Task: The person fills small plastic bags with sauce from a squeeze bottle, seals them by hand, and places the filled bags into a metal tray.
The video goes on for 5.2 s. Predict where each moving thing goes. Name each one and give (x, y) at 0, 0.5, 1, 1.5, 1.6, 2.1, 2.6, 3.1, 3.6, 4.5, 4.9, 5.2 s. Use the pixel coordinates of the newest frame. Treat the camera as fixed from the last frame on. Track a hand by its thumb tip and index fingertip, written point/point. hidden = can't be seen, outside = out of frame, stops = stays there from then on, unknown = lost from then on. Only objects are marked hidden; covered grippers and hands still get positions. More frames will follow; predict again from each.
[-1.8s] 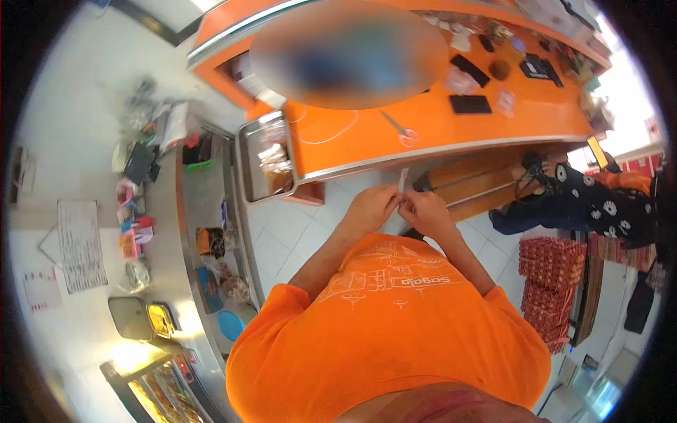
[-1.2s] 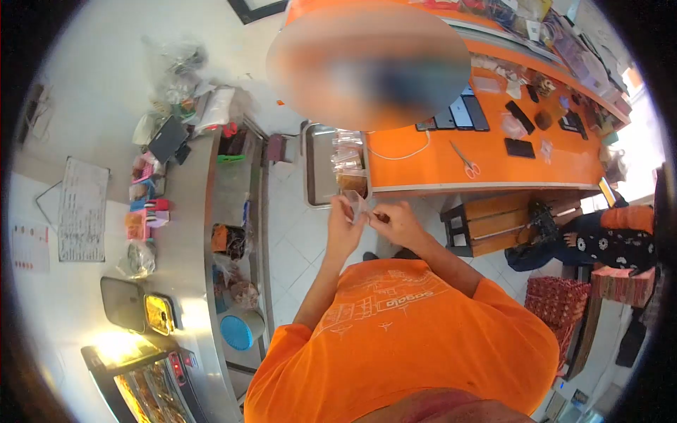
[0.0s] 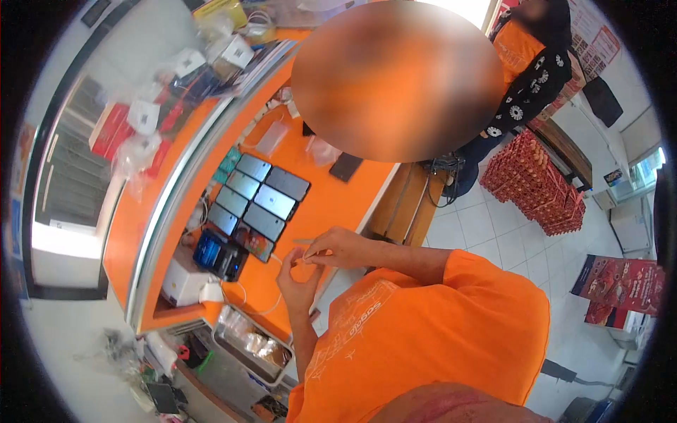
sauce squeeze bottle with purple cap: (343, 87) (343, 87) (335, 86) (354, 88) (357, 89) (375, 158) (376, 163) (370, 168) (341, 131) (336, 80) (352, 149) (368, 172)
small clear plastic zip bag: (303, 264) (307, 211) (296, 204) (299, 203) (301, 199) (310, 195) (318, 209) (311, 208) (287, 206) (268, 209) (294, 202) (314, 206)
left hand: (316, 264)/(298, 251) (293, 215)/(307, 199) (281, 206)/(295, 191) (293, 200)/(293, 188) (297, 198)/(295, 185) (324, 194)/(307, 176) (334, 208)/(318, 188) (327, 208)/(312, 189) (279, 209)/(277, 195) (271, 201)/(265, 201) (304, 196)/(293, 194) (326, 202)/(313, 196)
right hand: (311, 263)/(309, 258) (348, 74)/(362, 52) (327, 80)/(337, 55) (343, 67)/(357, 39) (344, 76)/(356, 41) (362, 162)/(320, 142) (369, 180)/(328, 183) (361, 182)/(321, 181) (325, 131)/(318, 101) (320, 82)/(330, 56) (331, 156)/(297, 140) (360, 184)/(324, 184)

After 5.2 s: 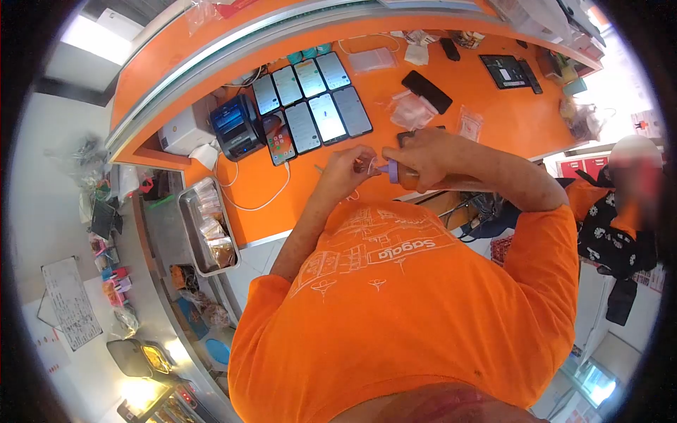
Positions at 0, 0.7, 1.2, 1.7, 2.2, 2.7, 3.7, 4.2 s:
sauce squeeze bottle with purple cap: (432, 171) (451, 98) (475, 69) (474, 75) stops
small clear plastic zip bag: (365, 166) (341, 154) (347, 159) (374, 159) (319, 181) (325, 163) (185, 218) hidden
left hand: (379, 173)/(371, 157) (339, 149)/(351, 146) (338, 148)/(345, 148) (367, 153)/(370, 152) (311, 171)/(318, 170) (319, 158)/(323, 157) (169, 216)/(171, 215) (253, 152)/(254, 142)
right hand: (424, 189)/(393, 157) (450, 97)/(464, 62) (468, 62)/(493, 57) (389, 155)/(389, 152) (327, 178)/(327, 176) (330, 160)/(329, 157) (414, 110)/(416, 102) (415, 115)/(417, 107)

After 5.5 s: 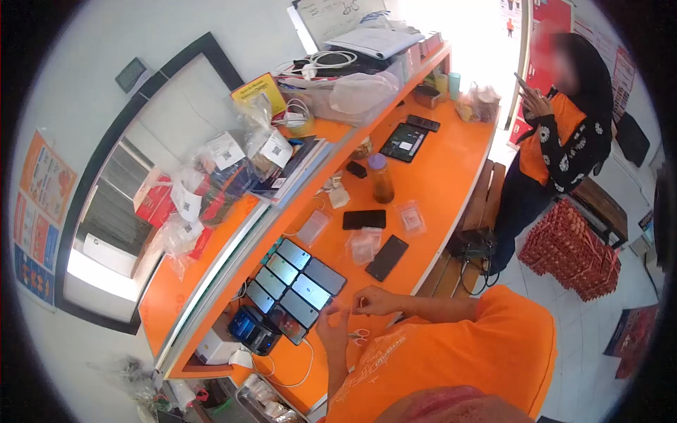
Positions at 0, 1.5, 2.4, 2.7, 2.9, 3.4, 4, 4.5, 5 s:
sauce squeeze bottle with purple cap: (381, 179) (381, 179) (381, 179) (380, 177) (382, 175) (383, 202) (374, 280) (364, 296) (342, 325)
small clear plastic zip bag: (343, 308) (353, 310) (332, 312) (317, 320) (309, 321) (301, 326) (335, 343) (327, 357) (294, 381)
left hand: (341, 309)/(334, 308) (351, 311)/(349, 315) (338, 312)/(329, 300) (317, 323)/(312, 310) (311, 326)/(303, 313) (314, 329)/(293, 318) (347, 342)/(330, 330) (341, 355)/(323, 343) (290, 383)/(283, 372)
right hand: (354, 312)/(357, 311) (354, 313)/(359, 310) (357, 271)/(360, 273) (373, 185)/(388, 163) (362, 180)/(377, 155) (356, 223)/(352, 185) (365, 319)/(333, 328) (358, 334)/(325, 344) (336, 352)/(309, 330)

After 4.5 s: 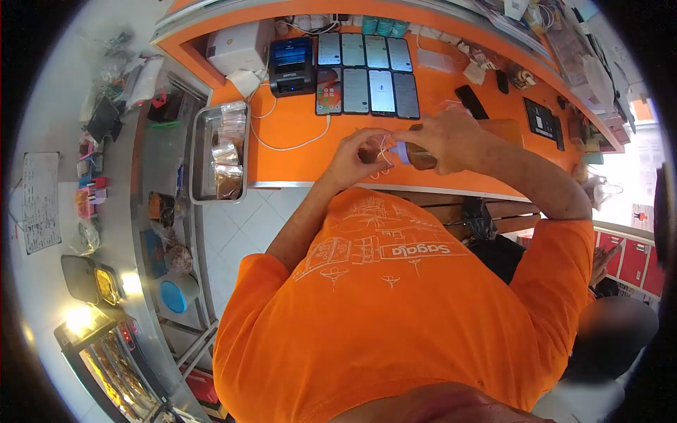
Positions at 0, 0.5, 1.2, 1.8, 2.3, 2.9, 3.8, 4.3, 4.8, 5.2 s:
sauce squeeze bottle with purple cap: (450, 148) (399, 143) (415, 138) stops
small clear plastic zip bag: (373, 151) (316, 138) (284, 126) (211, 151) (197, 133) hidden hidden hidden hidden hidden
small clear plastic zip bag: hidden hidden hidden hidden hidden hidden (453, 117) (444, 122) (497, 158) (512, 225)
left hand: (388, 165)/(388, 136) (311, 137)/(314, 119) (266, 117)/(283, 113) (208, 143)/(215, 143) (190, 127)/(196, 126) (246, 82)/(238, 77) (448, 112)/(453, 106) (438, 121)/(439, 120) (480, 159)/(474, 155) (511, 235)/(530, 225)
right hand: (439, 168)/(398, 139) (388, 158)/(393, 112) (301, 118)/(304, 112) (215, 147)/(215, 143) (249, 139)/(259, 142) (475, 116)/(477, 115) (466, 124)/(469, 112) (452, 133)/(451, 126) (496, 176)/(500, 183) (513, 233)/(508, 236)

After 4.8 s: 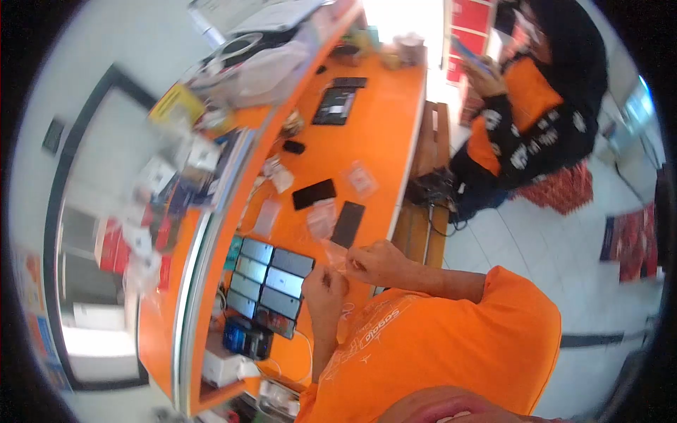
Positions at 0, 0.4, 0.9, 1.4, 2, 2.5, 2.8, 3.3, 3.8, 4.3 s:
sauce squeeze bottle with purple cap: (321, 289) (321, 289) (321, 289) (321, 289) (321, 285) (301, 308) (318, 303) (314, 306) (319, 293) (321, 290)
small clear plastic zip bag: (335, 257) (396, 266) (410, 267) (378, 285) (265, 343) (284, 363) (296, 353) (299, 358) (271, 374) (271, 371)
left hand: (335, 272)/(330, 277) (406, 266)/(399, 246) (409, 267)/(406, 255) (390, 288)/(384, 267) (267, 358)/(259, 334) (295, 361)/(273, 352) (309, 354)/(287, 344) (314, 356)/(291, 346) (267, 382)/(261, 363) (266, 373)/(267, 365)
right hand: (348, 269)/(356, 265) (406, 261)/(409, 265) (424, 274)/(425, 268) (393, 289)/(392, 282) (313, 306)/(305, 283) (301, 337)/(258, 331) (317, 336)/(287, 350) (315, 339)/(287, 353) (318, 317)/(297, 290) (293, 281)/(281, 283)

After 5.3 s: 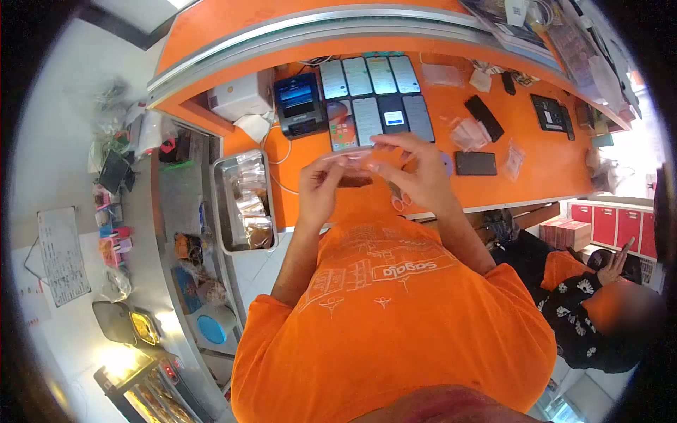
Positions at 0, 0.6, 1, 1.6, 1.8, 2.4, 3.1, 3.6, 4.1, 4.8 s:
small clear plastic zip bag: (352, 168) (312, 193) (251, 208) (229, 192) (226, 188) hidden hidden hidden hidden hidden
small clear plastic zip bag: hidden hidden hidden hidden hidden hidden hidden (506, 143) (486, 212) (497, 197)
left hand: (341, 162)/(355, 156) (306, 189)/(313, 185) (232, 198)/(241, 200) (226, 195)/(218, 190) (227, 195)/(220, 189) (227, 173)/(217, 167) (373, 144)/(371, 133) (410, 175)/(408, 156) (485, 202)/(490, 195) (376, 180)/(367, 171)
right hand: (386, 160)/(387, 150) (319, 190)/(321, 185) (254, 198)/(255, 198) (231, 179)/(231, 175) (226, 177)/(227, 174) (249, 186)/(243, 174) (479, 156)/(482, 152) (495, 151)/(499, 144) (496, 209)/(497, 198) (490, 195)/(490, 188)

